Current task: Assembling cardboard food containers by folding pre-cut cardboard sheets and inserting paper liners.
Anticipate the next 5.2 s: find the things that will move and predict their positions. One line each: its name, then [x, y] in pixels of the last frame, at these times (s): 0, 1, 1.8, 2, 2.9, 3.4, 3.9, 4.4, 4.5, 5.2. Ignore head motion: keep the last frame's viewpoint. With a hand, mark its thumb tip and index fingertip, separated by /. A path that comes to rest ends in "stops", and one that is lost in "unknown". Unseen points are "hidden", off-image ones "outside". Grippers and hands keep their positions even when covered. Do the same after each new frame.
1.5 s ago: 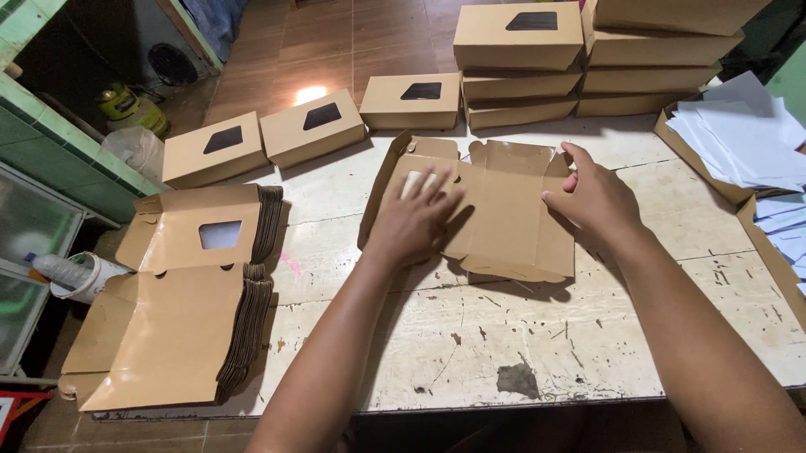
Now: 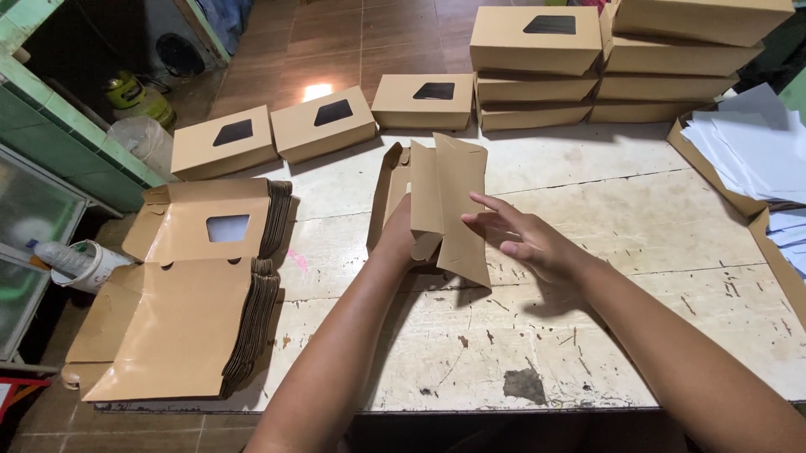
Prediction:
brown cardboard food box with window: [435, 208] [469, 229] [426, 218] [428, 200] [424, 214] [425, 212] [422, 209] [420, 215] [420, 215] [406, 215]
left hand: [448, 237]/[440, 226] [471, 270]/[496, 207] [483, 208]/[486, 200] [481, 209]/[481, 206] [475, 210]/[484, 208] [482, 218]/[494, 214] [486, 228]/[495, 220] [481, 215]/[487, 207] [477, 213]/[486, 211] [468, 207]/[475, 200]
right hand: [502, 255]/[471, 194] [549, 180]/[550, 175] [520, 204]/[501, 193] [540, 215]/[497, 205] [512, 203]/[507, 210] [500, 214]/[504, 218] [495, 216]/[500, 222] [493, 217]/[493, 222] [493, 215]/[492, 220] [490, 218]/[493, 198]

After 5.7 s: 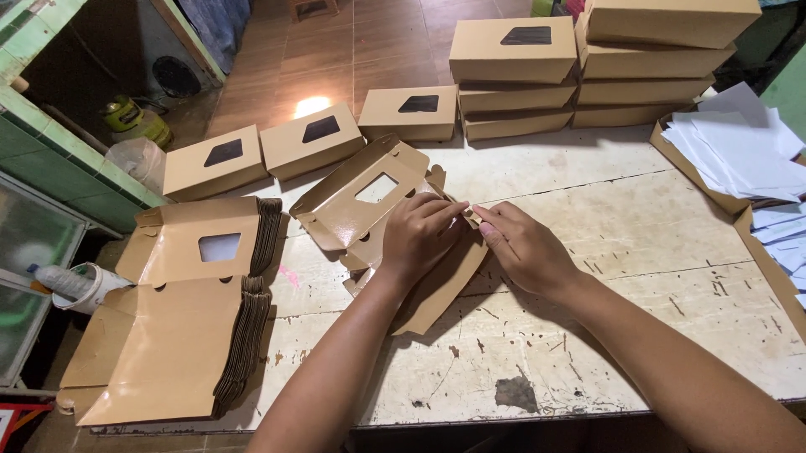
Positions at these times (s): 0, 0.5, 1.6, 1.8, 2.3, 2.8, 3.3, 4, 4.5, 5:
right hand: [484, 224]/[472, 208] [493, 220]/[477, 210] [483, 224]/[472, 210] [485, 223]/[473, 211] [480, 220]/[467, 212] [480, 241]/[466, 215] [484, 223]/[474, 220] [478, 231]/[478, 211] [483, 229]/[479, 233] [477, 236]/[478, 212]

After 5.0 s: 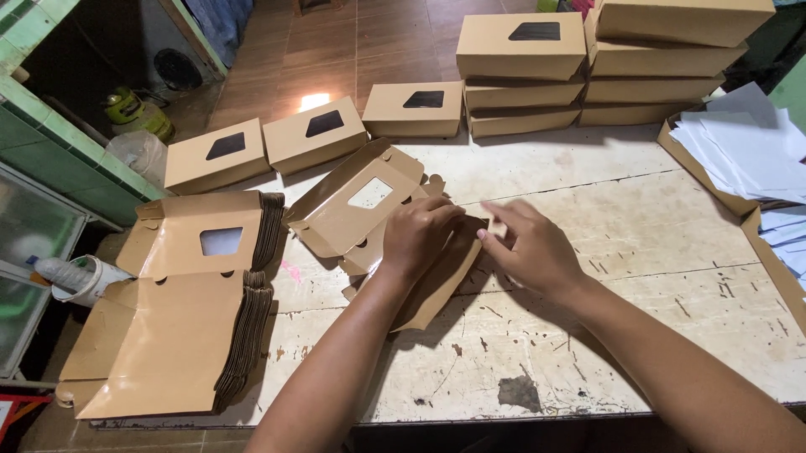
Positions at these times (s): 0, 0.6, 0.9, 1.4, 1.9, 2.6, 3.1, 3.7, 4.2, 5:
brown cardboard food box with window: [388, 232] [397, 226] [443, 195] [442, 203] [426, 208] [421, 210] [421, 213] [422, 212] [415, 212] [413, 213]
left hand: [458, 219]/[461, 216] [459, 221]/[463, 201] [477, 242]/[485, 229] [485, 249]/[486, 249] [482, 244]/[481, 236] [466, 224]/[468, 224] [475, 229]/[479, 230] [475, 229]/[479, 230] [475, 229]/[483, 220] [481, 235]/[485, 225]
right hand: [481, 233]/[482, 209] [488, 253]/[483, 247] [541, 199]/[532, 198] [539, 205]/[526, 207] [499, 235]/[511, 233] [503, 221]/[511, 230] [493, 232]/[506, 229] [493, 240]/[504, 232] [495, 233]/[507, 224] [492, 238]/[494, 197]

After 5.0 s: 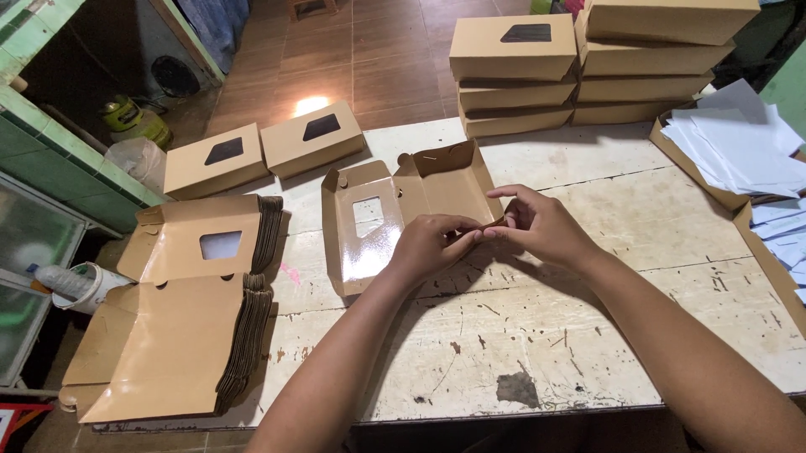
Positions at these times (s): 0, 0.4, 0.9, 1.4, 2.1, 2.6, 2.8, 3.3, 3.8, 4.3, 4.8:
brown cardboard food box with window: [411, 214] [412, 213] [410, 213] [416, 204] [441, 136] [486, 171] [524, 186] [502, 186] [533, 210] [537, 208] [530, 208]
left hand: [478, 234]/[481, 224] [478, 237]/[479, 231] [476, 238]/[475, 234] [495, 246]/[508, 215] [449, 217]/[434, 181] [443, 207]/[455, 181] [455, 215]/[462, 173] [453, 217]/[443, 161] [481, 239]/[486, 186] [473, 226]/[484, 188] [468, 217]/[475, 184]
right hand: [488, 237]/[490, 197] [492, 241]/[486, 212] [488, 244]/[486, 221] [496, 233]/[495, 226] [504, 212]/[510, 211] [476, 261]/[471, 249] [463, 252]/[473, 229] [469, 253]/[476, 252] [474, 233]/[483, 241] [490, 223]/[489, 230] [496, 210]/[485, 216]

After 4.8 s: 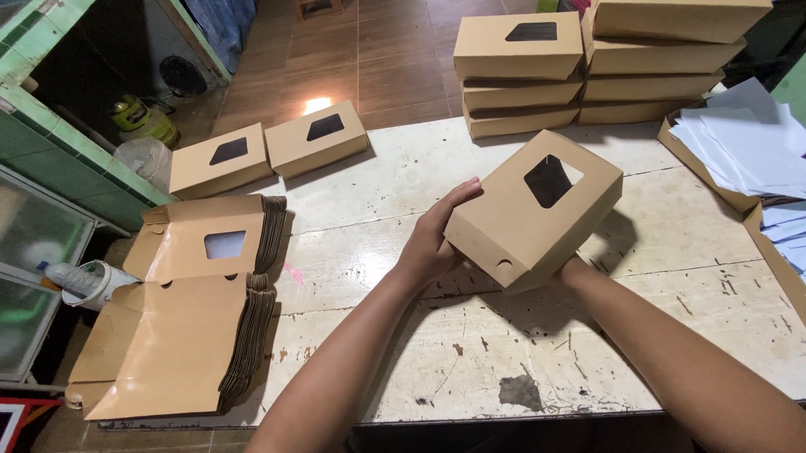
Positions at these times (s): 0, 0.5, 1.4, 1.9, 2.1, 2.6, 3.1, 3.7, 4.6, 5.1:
brown cardboard food box with window: [534, 210] [537, 211] [535, 203] [522, 198] [492, 180] [445, 157] [459, 170] [466, 159] [451, 179] [452, 180]
left hand: [471, 219]/[479, 185] [474, 223]/[483, 185] [471, 221]/[479, 186] [455, 208]/[464, 179] [427, 195]/[433, 183] [388, 175]/[403, 200] [408, 181]/[407, 172] [447, 199]/[437, 185] [485, 236]/[481, 230] [486, 234]/[477, 233]
right hand: [500, 212]/[489, 218] [516, 210]/[496, 214] [525, 210]/[493, 206] [466, 257]/[470, 234] [463, 283]/[453, 249] [554, 184]/[541, 168] [540, 180]/[529, 169] [527, 186]/[526, 164] [494, 223]/[497, 210] [495, 219]/[496, 211]

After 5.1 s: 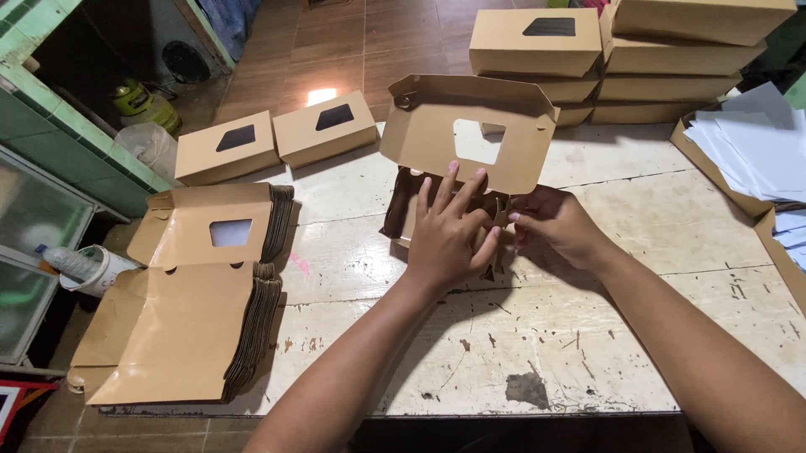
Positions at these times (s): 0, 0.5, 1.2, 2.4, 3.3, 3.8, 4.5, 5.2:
brown cardboard food box with window: [463, 174] [475, 174] [487, 175] [501, 177] [439, 203] [438, 208] stops
left hand: [497, 230]/[487, 228] [496, 232]/[485, 225] [512, 239]/[492, 233] [512, 264]/[504, 224] [492, 227]/[485, 233] [496, 225]/[497, 234] [495, 228]/[494, 231] [494, 223]/[487, 231]
right hand: [506, 214]/[507, 207] [505, 222]/[502, 208] [509, 203]/[520, 224] [589, 166]/[589, 174] [509, 220]/[514, 217] [512, 221]/[522, 224] [510, 224]/[519, 229] [512, 225]/[510, 221]

